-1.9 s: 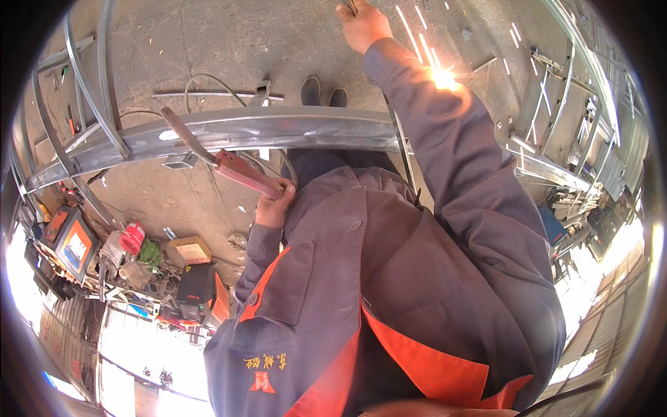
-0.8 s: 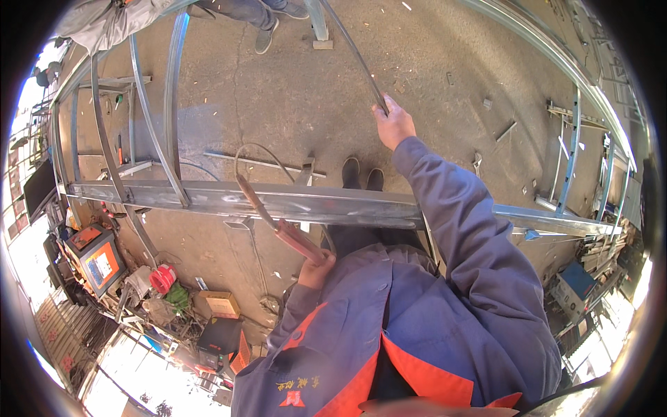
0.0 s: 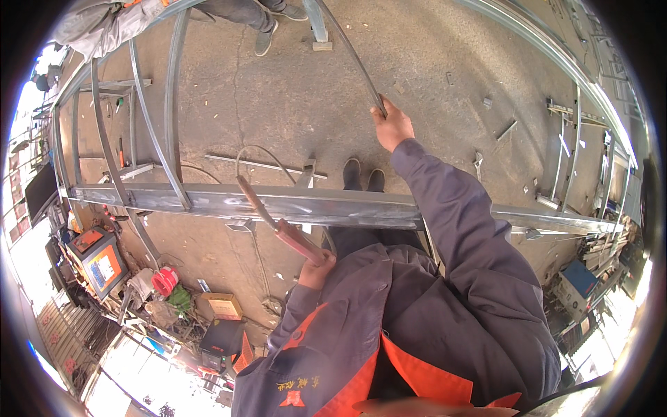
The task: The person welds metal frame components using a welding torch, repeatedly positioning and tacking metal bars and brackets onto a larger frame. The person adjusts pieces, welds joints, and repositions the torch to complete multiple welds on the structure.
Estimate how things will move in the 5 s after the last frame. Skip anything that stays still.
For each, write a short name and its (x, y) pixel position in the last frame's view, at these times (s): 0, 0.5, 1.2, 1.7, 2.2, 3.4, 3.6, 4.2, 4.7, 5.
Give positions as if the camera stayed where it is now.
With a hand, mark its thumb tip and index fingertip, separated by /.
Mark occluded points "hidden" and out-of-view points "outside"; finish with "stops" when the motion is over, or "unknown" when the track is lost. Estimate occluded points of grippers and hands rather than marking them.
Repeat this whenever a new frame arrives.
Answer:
red-handled welding torch: (293, 237) (292, 237) (287, 234) (291, 236) (291, 228) (491, 278) (493, 282) (514, 254) (514, 175) (509, 182)
long thin metal bar: (380, 104) (381, 106) (381, 102) (414, 186) (394, 123) (403, 172) stops
left hand: (333, 257)/(333, 257) (332, 257)/(332, 257) (329, 259)/(328, 257) (330, 259)/(330, 260) (333, 254)/(332, 253) (417, 291)/(420, 277) (399, 272)/(398, 264) (394, 251)/(393, 240) (436, 222)/(439, 207) (421, 211)/(426, 198)
right hand: (373, 108)/(380, 96) (372, 108)/(380, 96) (371, 107)/(380, 98) (375, 105)/(381, 102) (384, 126)/(396, 107) (451, 270)/(450, 267) (459, 279)/(459, 279) (497, 262)/(505, 255) (510, 189)/(520, 177) (504, 195)/(513, 183)

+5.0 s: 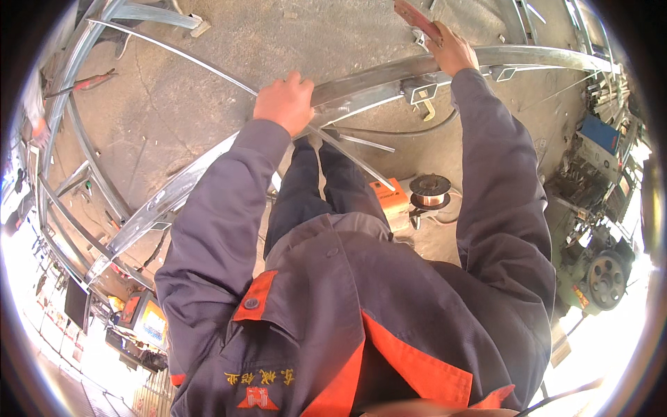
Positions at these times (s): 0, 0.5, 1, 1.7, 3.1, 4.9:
red-handled welding torch: (415, 18) (438, 24) (441, 29) (435, 32) stops
long thin metal bar: (238, 83) (238, 83) (238, 83) (238, 83) (269, 102) (288, 107)
left hand: (309, 110)/(304, 92) (314, 108)/(306, 94) (312, 108)/(305, 94) (313, 106)/(304, 93) (268, 109)/(281, 90) (348, 156)/(349, 140)
right hand: (429, 40)/(434, 21) (437, 40)/(450, 22) (436, 51)/(442, 36) (351, 126)/(337, 107) (342, 120)/(339, 100) (332, 122)/(334, 109)

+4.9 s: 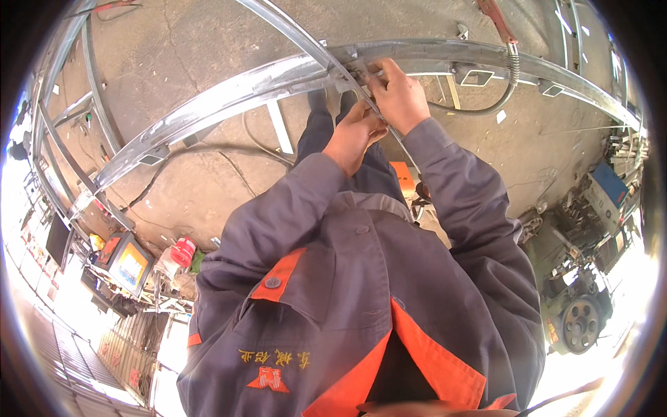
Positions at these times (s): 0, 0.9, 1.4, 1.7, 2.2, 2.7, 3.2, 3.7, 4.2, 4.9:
long thin metal bar: (325, 54) (319, 54) (316, 53) (316, 54) (314, 50) (316, 44) (300, 36) outside outside outside
left hand: (382, 120)/(384, 104) (290, 89)/(287, 80) (293, 90)/(290, 83) (291, 90)/(289, 81) (294, 91)/(289, 78) (307, 90)/(291, 49) (300, 91)/(289, 39) (302, 89)/(292, 42) (309, 89)/(296, 47) (310, 88)/(294, 54)
right hand: (371, 80)/(375, 68) (370, 83)/(370, 83) (363, 85)/(364, 87) (361, 85)/(360, 89) (368, 89)/(363, 96) (369, 104)/(371, 100) (364, 116)/(368, 111) (364, 110)/(368, 100) stops

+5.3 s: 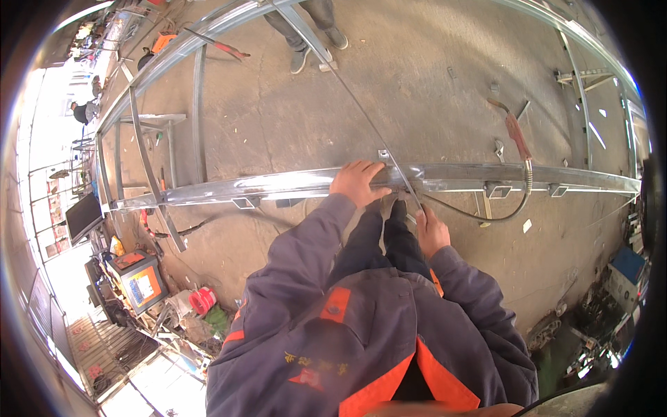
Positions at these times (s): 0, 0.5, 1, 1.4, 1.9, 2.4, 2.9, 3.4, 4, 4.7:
long thin metal bar: (362, 107) (387, 149) (394, 158) (395, 159) (397, 160) (393, 159) (396, 159) (390, 158) stops
left hand: (387, 191)/(380, 165) (380, 187)/(378, 165) (379, 186)/(379, 166) (385, 200)/(376, 175) (401, 199)/(390, 175) (400, 198)/(387, 179) (367, 198)/(350, 175) (357, 190)/(346, 180) stops

